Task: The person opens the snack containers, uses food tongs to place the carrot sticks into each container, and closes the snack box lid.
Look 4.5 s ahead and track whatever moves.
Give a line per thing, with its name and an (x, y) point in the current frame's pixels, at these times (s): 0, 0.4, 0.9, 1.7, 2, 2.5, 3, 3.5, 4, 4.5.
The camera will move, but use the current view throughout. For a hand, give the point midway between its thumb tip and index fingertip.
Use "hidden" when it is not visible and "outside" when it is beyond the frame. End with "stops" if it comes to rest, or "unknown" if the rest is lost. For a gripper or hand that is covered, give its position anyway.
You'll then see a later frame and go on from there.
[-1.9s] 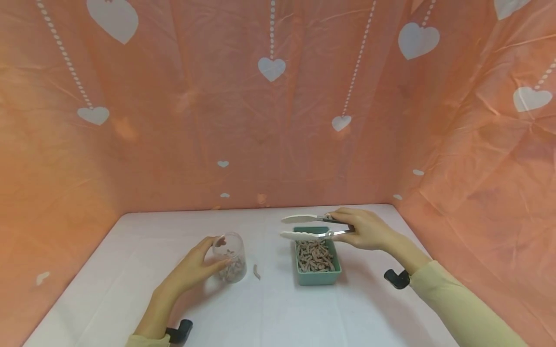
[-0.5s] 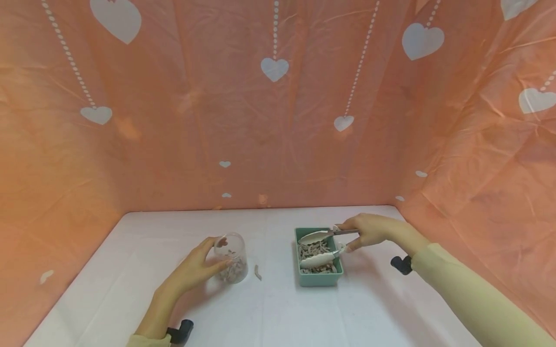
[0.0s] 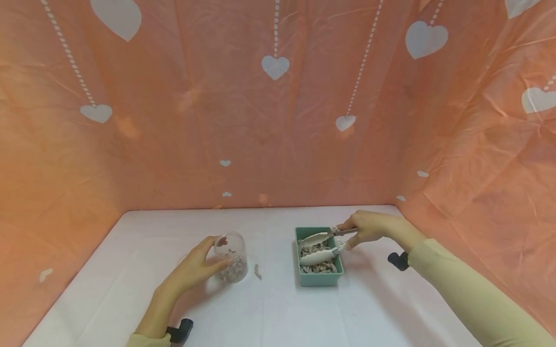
white-tipped metal food tongs: (329, 243) (329, 245) (330, 246) (334, 248) (337, 247) (341, 242) (343, 240) (341, 235) (322, 225) (299, 219)
small bunch of brownish carrot sticks: hidden hidden hidden (302, 258) (303, 256) (304, 250) (305, 247) (302, 242) (284, 233) (261, 229)
right hand: (338, 240) (339, 242) (338, 243) (345, 247) (348, 247) (353, 243) (355, 241) (353, 236) (335, 226) (312, 221)

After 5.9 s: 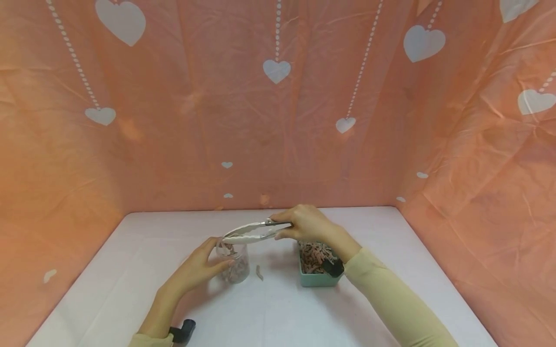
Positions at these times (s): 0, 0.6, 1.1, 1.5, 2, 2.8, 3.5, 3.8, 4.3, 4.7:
white-tipped metal food tongs: (257, 231) (256, 232) (264, 226) (284, 221) (315, 223) (341, 241) (341, 248) (337, 249) (334, 246) (330, 243)
right hand: (268, 231) (268, 232) (275, 226) (296, 223) (326, 226) (349, 239) (347, 249) (344, 247) (342, 244) (341, 245)

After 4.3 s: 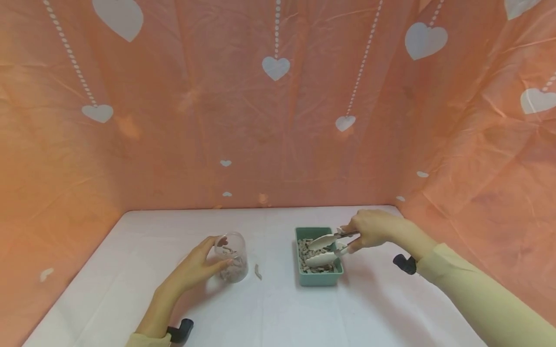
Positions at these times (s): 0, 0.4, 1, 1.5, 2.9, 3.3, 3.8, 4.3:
white-tipped metal food tongs: (334, 246) (329, 243) (335, 242) (338, 247) (335, 253) (337, 254) (342, 251) (345, 246)
right hand: (342, 244) (340, 245) (343, 242) (346, 244) (343, 253) (346, 254) (352, 251) (357, 247)

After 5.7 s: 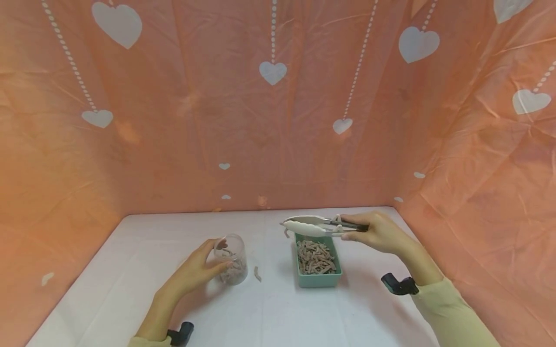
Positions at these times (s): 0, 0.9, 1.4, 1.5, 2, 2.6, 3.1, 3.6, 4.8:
white-tipped metal food tongs: (324, 227) (279, 220) (260, 221) (257, 222) (249, 227) (252, 233) (254, 232) (256, 237) (269, 229)
small bunch of brownish carrot sticks: (293, 233) (250, 231) (232, 232) (229, 233) (224, 238) (226, 243) (228, 243) (229, 247) hidden
right hand: (338, 228) (293, 221) (273, 222) (271, 223) (260, 227) (263, 232) (266, 232) (269, 237) (282, 232)

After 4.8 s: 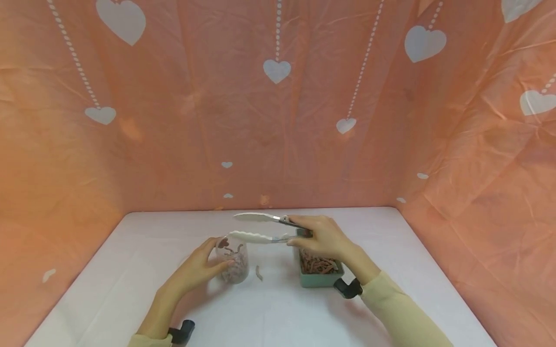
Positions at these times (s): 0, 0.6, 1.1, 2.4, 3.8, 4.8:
white-tipped metal food tongs: (271, 228) (299, 223) (325, 229) (333, 245) (332, 247) (338, 248)
right hand: (284, 232) (312, 227) (335, 231) (340, 244) (339, 246) (348, 248)

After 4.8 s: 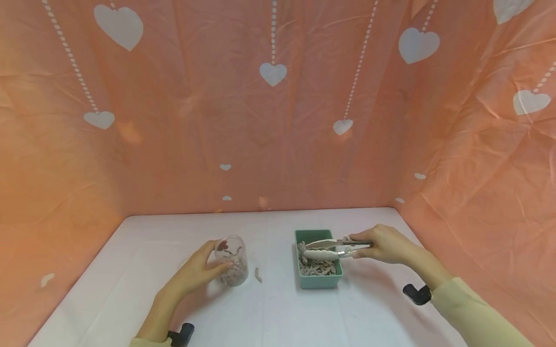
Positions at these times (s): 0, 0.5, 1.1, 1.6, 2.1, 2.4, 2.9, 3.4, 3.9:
white-tipped metal food tongs: (337, 249) (340, 248) (343, 244) (343, 243) (338, 237) (332, 233) (315, 227) (290, 226) (269, 233)
small bunch of brownish carrot sticks: (303, 250) (304, 245) (305, 239) (305, 238) (300, 232) (293, 229) (275, 224) (248, 226) (231, 238)
right hand: (348, 248) (350, 248) (353, 246) (354, 246) (350, 241) (343, 236) (328, 230) (303, 229) (281, 232)

